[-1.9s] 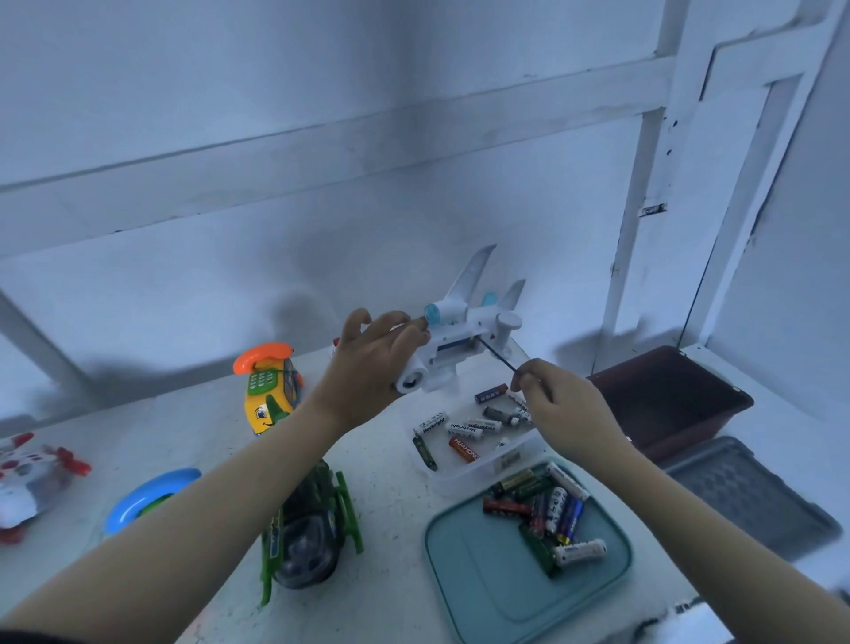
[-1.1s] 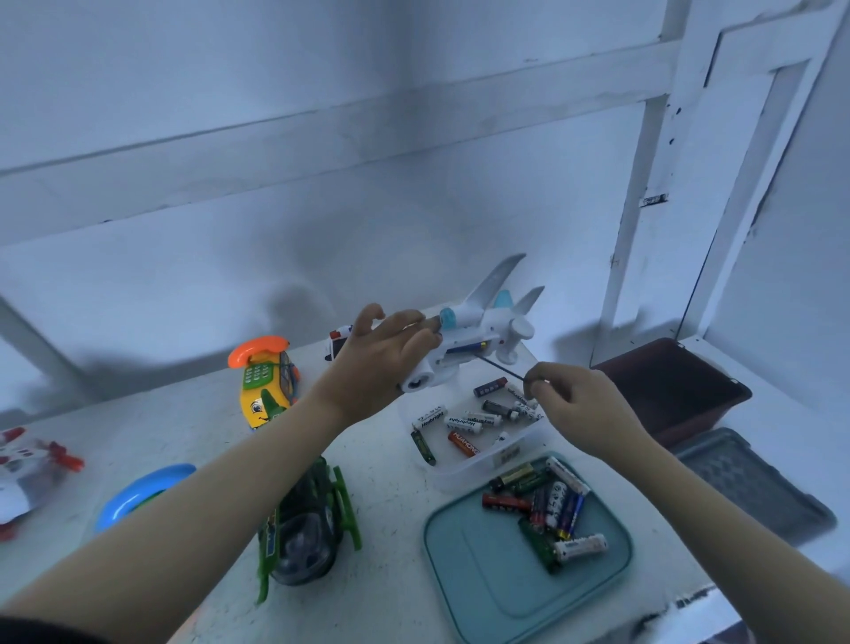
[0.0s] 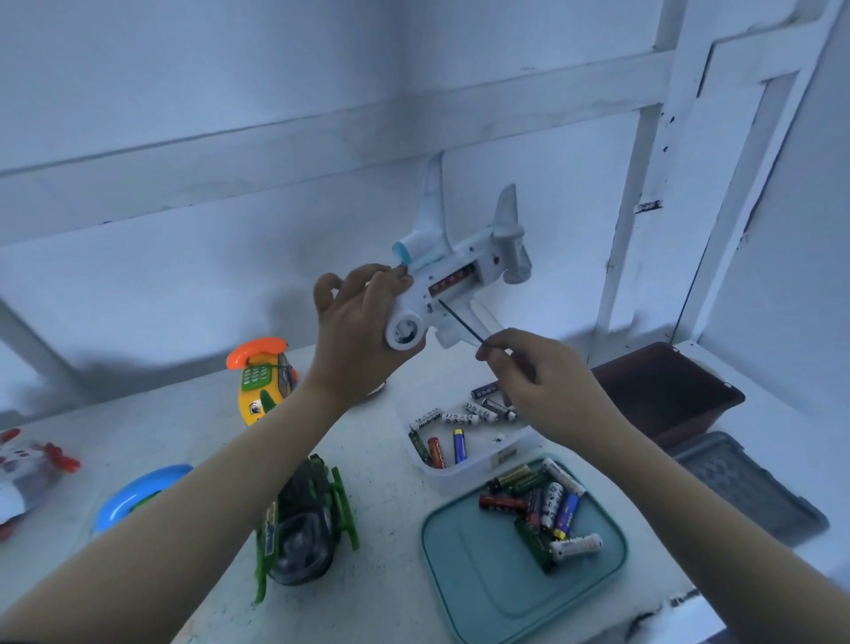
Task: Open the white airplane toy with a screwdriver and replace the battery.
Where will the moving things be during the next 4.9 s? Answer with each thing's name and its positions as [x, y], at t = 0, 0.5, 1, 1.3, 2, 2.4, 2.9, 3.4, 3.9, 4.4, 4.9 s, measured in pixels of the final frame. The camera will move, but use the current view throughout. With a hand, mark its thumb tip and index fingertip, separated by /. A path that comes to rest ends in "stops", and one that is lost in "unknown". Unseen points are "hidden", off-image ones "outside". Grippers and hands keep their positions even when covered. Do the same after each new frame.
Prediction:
white toy airplane: [449, 279] [459, 299] [455, 315] [458, 331] [354, 339] [269, 471] outside outside outside outside outside
red-handled screwdriver: [487, 347] [474, 373] [477, 409] [490, 420] [427, 529] [395, 605] [327, 577] [327, 577] hidden hidden hidden
green battery: [534, 546] [534, 546] [534, 546] [534, 546] [534, 546] [511, 545] [482, 544] [453, 543] outside outside outside
red battery with white lettering: [452, 280] [461, 318] [470, 353] [475, 437] stops
left hand: [422, 322]/[400, 282] [424, 330]/[425, 304] [410, 339]/[417, 322] [415, 351]/[419, 338] [347, 401]/[295, 363] [234, 576]/[199, 505] outside outside outside outside outside
right hand: [490, 350]/[476, 360] [475, 367]/[460, 379] [488, 403]/[477, 426] [494, 412]/[483, 438] [416, 504]/[435, 505] [392, 532]/[414, 540] [460, 558]/[472, 560] [432, 522]/[433, 519] outside outside outside

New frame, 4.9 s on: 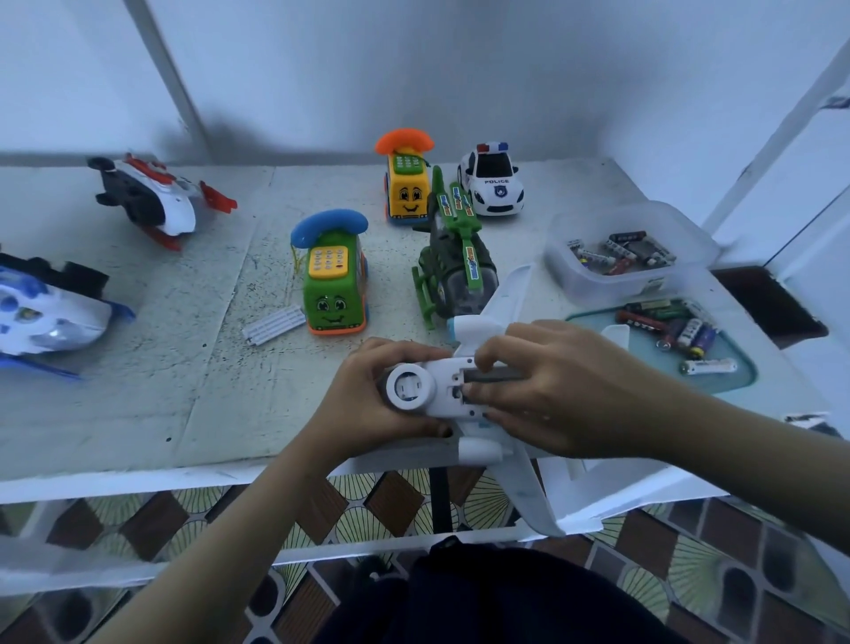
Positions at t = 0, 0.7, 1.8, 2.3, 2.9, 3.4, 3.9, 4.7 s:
white toy airplane: [481, 393] [484, 388] [491, 385] [499, 379] [501, 376] [500, 376] [498, 378] [486, 395]
green battery: [489, 377] [485, 387] [492, 384] [502, 380] [508, 381] [508, 380] [507, 380] hidden
red battery: [643, 321] [643, 321] [643, 321] [642, 322] [640, 322] [624, 318] [580, 266] [477, 374]
right hand: [484, 403]/[476, 395] [487, 400]/[486, 396] [513, 376]/[544, 388] [598, 270]/[554, 282] [650, 327]/[654, 321] [625, 310]/[625, 301] [588, 267]/[567, 246] [481, 383]/[477, 366]

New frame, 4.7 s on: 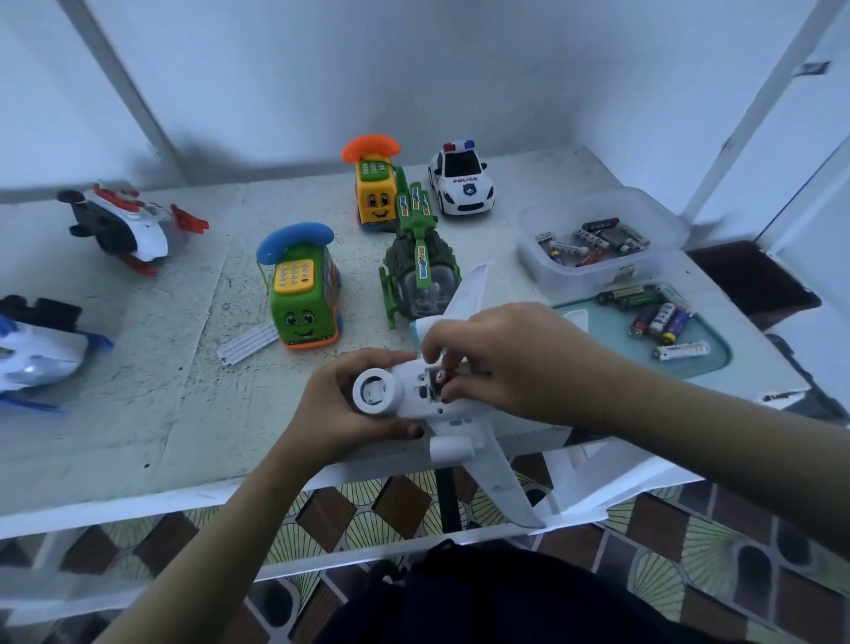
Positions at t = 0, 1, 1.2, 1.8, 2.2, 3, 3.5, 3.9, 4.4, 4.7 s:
white toy airplane: [452, 398] [447, 394] [455, 387] [450, 395] [442, 399] [449, 397] [442, 397] [458, 383] stops
red battery: [441, 378] [442, 391] [454, 388] [446, 394] [431, 392] [438, 388] [439, 395] [463, 389] stops
right hand: [443, 388]/[438, 371] [445, 401]/[457, 410] [478, 368]/[465, 365] [465, 373]/[472, 380] [442, 400]/[461, 379] [434, 379]/[421, 380] [454, 393]/[457, 408] [476, 359]/[459, 368] [471, 346]/[462, 358] [598, 262]/[607, 276]

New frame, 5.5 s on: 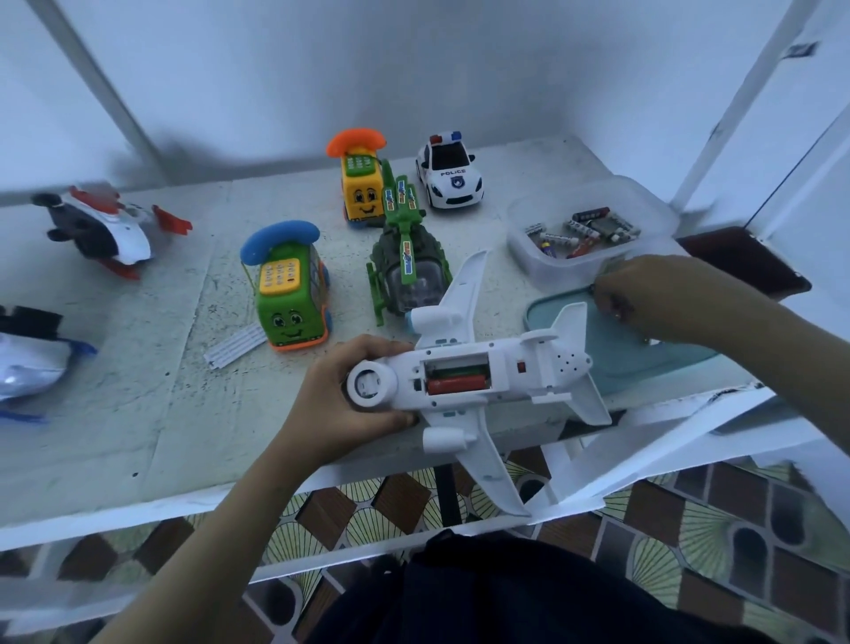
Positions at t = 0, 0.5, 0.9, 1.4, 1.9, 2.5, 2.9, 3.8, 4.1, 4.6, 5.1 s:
white toy airplane: [457, 374] [457, 368] [454, 368] [454, 368] [455, 372] [456, 369] [403, 327] [25, 406] outside outside [44, 394]
white battery cover: [235, 347] [235, 347] [235, 347] [235, 347] [235, 347] [235, 347] [235, 347] [235, 347] [221, 335] [195, 313] [143, 250]
red battery: [457, 384] [459, 377] [457, 378] [457, 377] [454, 379] [458, 378] [405, 338] [29, 416] outside outside [48, 403]
black and red battery: hidden [526, 264] [453, 359] [450, 360] [448, 363] [455, 361] [401, 314] outside outside outside [34, 388]
left hand: [418, 414]/[409, 349] [420, 411]/[410, 346] [419, 408]/[408, 345] [419, 410]/[410, 348] [420, 415]/[410, 351] [421, 410]/[407, 354] [349, 382]/[332, 292] outside outside outside [5, 467]/outside
right hand: [615, 311]/[599, 311] [527, 260]/[520, 243] [475, 353]/[486, 349] [470, 378]/[488, 353] [460, 379]/[476, 370] [484, 347]/[467, 330] [416, 292]/[416, 248] [251, 334]/[247, 336] [244, 330]/[237, 339] [192, 292]/[205, 292] [151, 236]/[147, 233]

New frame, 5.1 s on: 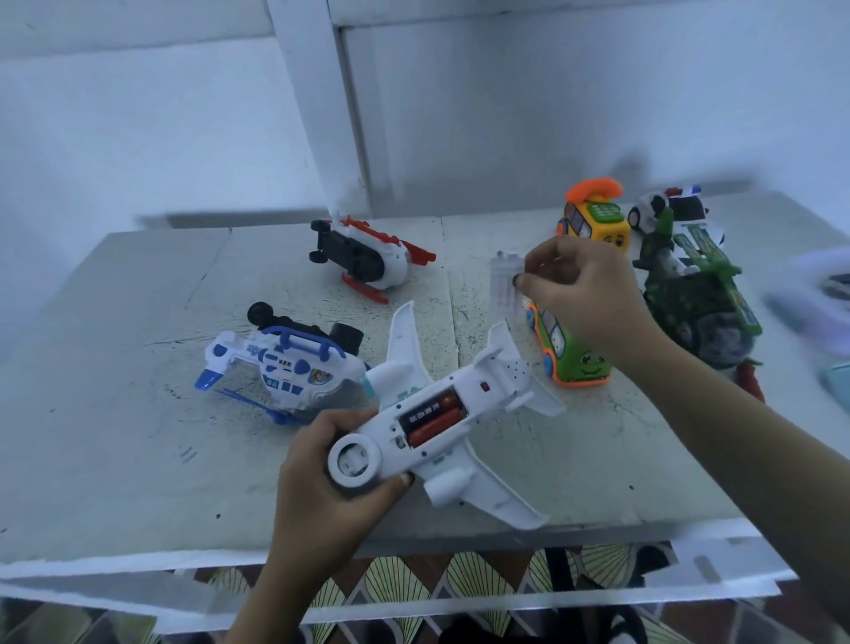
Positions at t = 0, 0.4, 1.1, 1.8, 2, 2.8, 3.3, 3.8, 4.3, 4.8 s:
white toy airplane: [433, 416] [452, 377] [455, 372] stops
white battery cover: [505, 285] [478, 312] [453, 373] [456, 374] [451, 372] [459, 374] [458, 375] [457, 371] stops
red battery: [437, 425] [458, 381] hidden hidden hidden hidden hidden hidden hidden hidden
black and red battery: [429, 409] [444, 374] hidden hidden hidden hidden hidden hidden hidden hidden
left hand: [409, 484]/[381, 425] [467, 438]/[411, 411] [454, 426]/[417, 363] [448, 428]/[428, 373] [447, 427]/[427, 372] [450, 432]/[433, 375] [451, 430]/[430, 373] stops
right hand: [514, 273]/[521, 271] [490, 322]/[495, 315] [475, 372]/[482, 392] [482, 368]/[483, 385] [482, 365]/[476, 384] [483, 367]/[490, 393] [480, 367]/[489, 393] [479, 362]/[491, 393] [479, 363]/[491, 396] [478, 366]/[479, 386]

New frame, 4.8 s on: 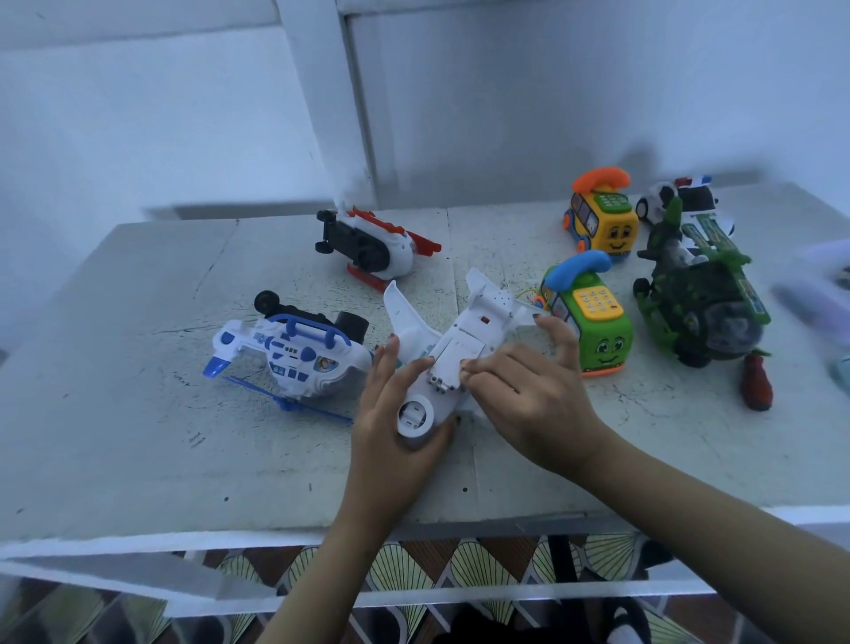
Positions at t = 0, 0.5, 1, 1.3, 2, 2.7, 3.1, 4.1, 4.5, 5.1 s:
red-handled screwdriver: [756, 374] [756, 374] [756, 374] [756, 374] [756, 374] [756, 374] [762, 373] [837, 285] [736, 231] hidden
green toy helicopter: [700, 291] [700, 291] [700, 291] [700, 291] [700, 291] [700, 291] [700, 291] [700, 291] [700, 291] [689, 304]
right hand: [483, 353]/[483, 373] [484, 352]/[481, 372] [491, 357]/[482, 368] [486, 385]/[480, 378] [468, 409]/[448, 383] [654, 376]/[663, 386] [765, 376]/[814, 393] outside [739, 260]/[725, 233] [691, 274]/[729, 287]

